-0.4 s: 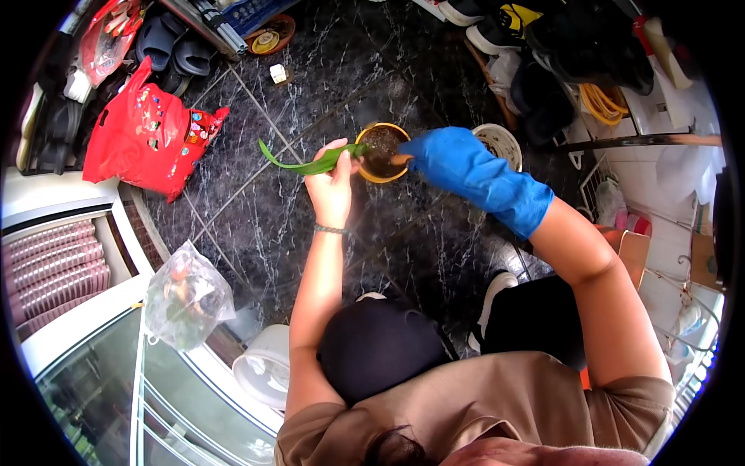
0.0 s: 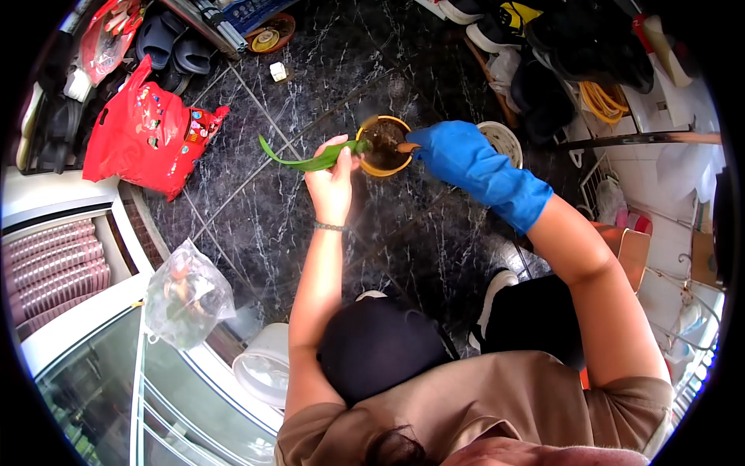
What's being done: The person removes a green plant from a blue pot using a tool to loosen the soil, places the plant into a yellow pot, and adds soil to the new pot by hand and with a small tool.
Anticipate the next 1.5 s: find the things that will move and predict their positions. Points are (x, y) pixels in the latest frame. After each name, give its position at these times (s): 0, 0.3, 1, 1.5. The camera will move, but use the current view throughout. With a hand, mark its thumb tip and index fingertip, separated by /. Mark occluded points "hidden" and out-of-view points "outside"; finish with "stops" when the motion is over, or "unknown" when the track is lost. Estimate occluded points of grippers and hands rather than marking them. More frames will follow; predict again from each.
right hand: (418, 154)/(404, 147) (412, 152)/(402, 144) (404, 142)/(396, 138) (429, 159)/(420, 153)

